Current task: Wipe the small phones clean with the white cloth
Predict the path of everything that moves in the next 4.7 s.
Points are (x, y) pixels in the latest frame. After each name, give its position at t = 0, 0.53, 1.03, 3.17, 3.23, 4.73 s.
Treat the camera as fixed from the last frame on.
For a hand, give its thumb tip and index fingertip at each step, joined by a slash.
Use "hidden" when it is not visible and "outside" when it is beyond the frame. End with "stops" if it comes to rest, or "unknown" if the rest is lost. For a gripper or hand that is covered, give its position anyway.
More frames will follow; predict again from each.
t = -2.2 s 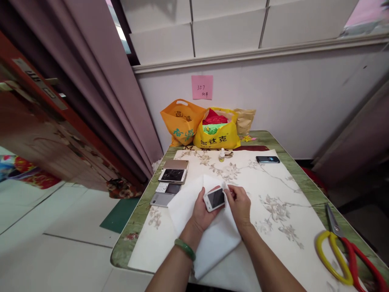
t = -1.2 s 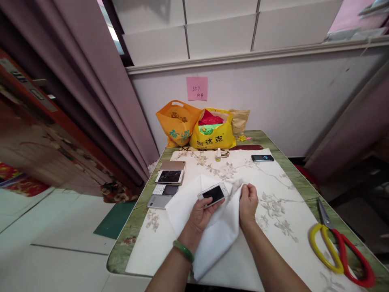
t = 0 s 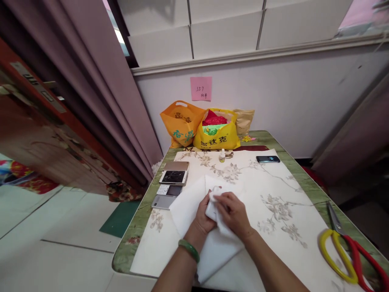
small white phone: (213, 204) (216, 195) (212, 197) hidden hidden (213, 194)
right hand: (219, 204)/(214, 197) (218, 205)/(215, 202) (214, 210)/(212, 208) (222, 203)/(219, 199) (218, 210)/(214, 206) (220, 202)/(217, 197)

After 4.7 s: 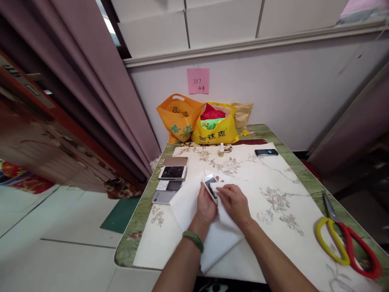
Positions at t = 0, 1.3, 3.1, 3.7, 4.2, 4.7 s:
small white phone: (212, 188) (221, 192) (220, 191) (225, 195) (221, 194) (205, 187)
white cloth: (208, 224) (212, 221) hidden (211, 216) (211, 218) (210, 220)
left hand: (206, 181)/(215, 178) (220, 186)/(224, 182) (212, 183)/(219, 180) (233, 197)/(231, 200) (224, 191)/(222, 199) (199, 184)/(204, 186)
right hand: (220, 196)/(216, 191) (244, 181)/(243, 178) unknown

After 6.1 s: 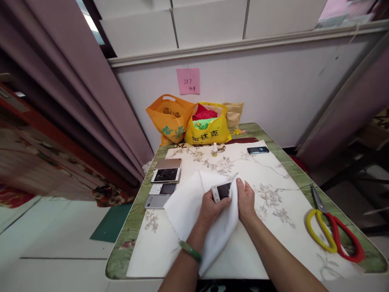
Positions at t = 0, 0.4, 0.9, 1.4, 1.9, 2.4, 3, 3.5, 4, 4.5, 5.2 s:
small white phone: (222, 191) (220, 201) (219, 190) (222, 191) (209, 182) (219, 194) (214, 189) (218, 192) (219, 191) (215, 191) (217, 183)
left hand: (229, 199)/(225, 194) (223, 194)/(221, 201) (213, 187)/(215, 196) (219, 189)/(216, 199) (207, 185)/(209, 189) (215, 188)/(216, 187) (209, 186)/(208, 187) (220, 190)/(218, 193) (221, 189)/(221, 186) (215, 187)/(216, 183) (211, 185)/(217, 185)
right hand: (239, 181)/(235, 184) (233, 183)/(231, 185) (227, 186)/(224, 190) (232, 184)/(227, 191) (217, 194)/(218, 198) (232, 182)/(229, 182) (223, 189)/(222, 189) (226, 187)/(224, 191) (228, 186)/(224, 191) (239, 187)/(236, 182) (221, 195)/(216, 189)

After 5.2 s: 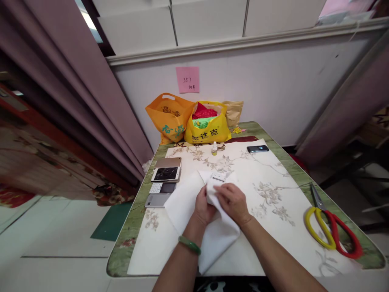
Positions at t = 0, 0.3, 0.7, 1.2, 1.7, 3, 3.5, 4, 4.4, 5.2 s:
small white phone: (217, 182) (215, 191) (213, 188) (212, 181) (214, 172) (214, 174) (215, 176) (216, 179) (216, 181) (220, 181)
white cloth: (206, 221) (205, 222) (212, 220) (217, 212) (227, 199) (207, 210) (207, 211) (207, 212) (209, 210) (209, 209)
left hand: (211, 184)/(217, 184) (212, 184)/(216, 183) (208, 184)/(215, 181) (207, 177)/(212, 175) (209, 169)/(215, 167) (205, 175)/(220, 177) (206, 175)/(220, 176) (206, 175)/(219, 175) (213, 176)/(220, 173) (217, 178)/(224, 175)
right hand: (221, 193)/(216, 187) (227, 185)/(225, 182) (259, 186)/(259, 181) (260, 185)/(260, 187) (269, 177)/(268, 178) (216, 212)/(210, 189) (215, 208)/(208, 186) (217, 199)/(210, 183) (231, 176)/(228, 167) (230, 177)/(228, 168)

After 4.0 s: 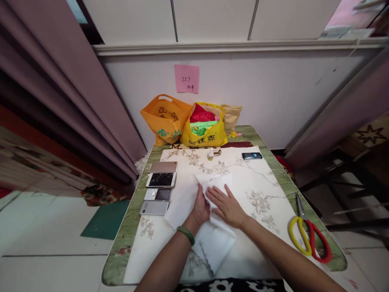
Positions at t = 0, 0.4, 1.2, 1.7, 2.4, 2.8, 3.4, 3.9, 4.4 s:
small white phone: (212, 190) (213, 192) (217, 192) (217, 191) (210, 203) (219, 199) (216, 198) (216, 199) hidden
white cloth: (204, 224) (205, 221) (205, 219) (206, 213) (202, 218) (206, 215) (205, 217) (205, 219) (202, 222)
left hand: (203, 185)/(216, 185) (210, 187)/(217, 184) (214, 190)/(220, 187) (214, 200)/(213, 192) (208, 203)/(211, 196) (219, 209)/(212, 192) (218, 208)/(207, 188) stops
right hand: (213, 210)/(207, 194) (228, 187)/(225, 177) (226, 188)/(225, 178) (243, 186)/(243, 182) (217, 202)/(212, 195) (246, 187)/(243, 186) (226, 192)/(223, 191) (224, 193)/(222, 189) (218, 198)/(214, 199)

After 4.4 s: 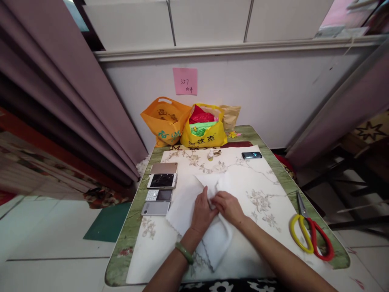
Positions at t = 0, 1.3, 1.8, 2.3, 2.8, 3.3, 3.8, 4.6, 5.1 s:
small white phone: hidden (220, 196) (219, 197) (211, 197) (219, 204) (215, 200) (210, 204) (214, 200) (218, 196)
left hand: (217, 206)/(207, 187) (214, 204)/(216, 201) (213, 202)/(215, 202) (209, 201)/(210, 199) (214, 206)/(217, 199) (213, 204)/(213, 197) (212, 204)/(214, 200) (214, 203)/(214, 200) (217, 203)/(216, 197)
right hand: (218, 197)/(214, 198) (241, 184)/(239, 183) (232, 189)/(227, 189) (239, 185)/(236, 184) (229, 192)/(225, 190) (237, 186)/(233, 185) (220, 195)/(214, 190) (226, 192)/(223, 188) (229, 183)/(227, 183)

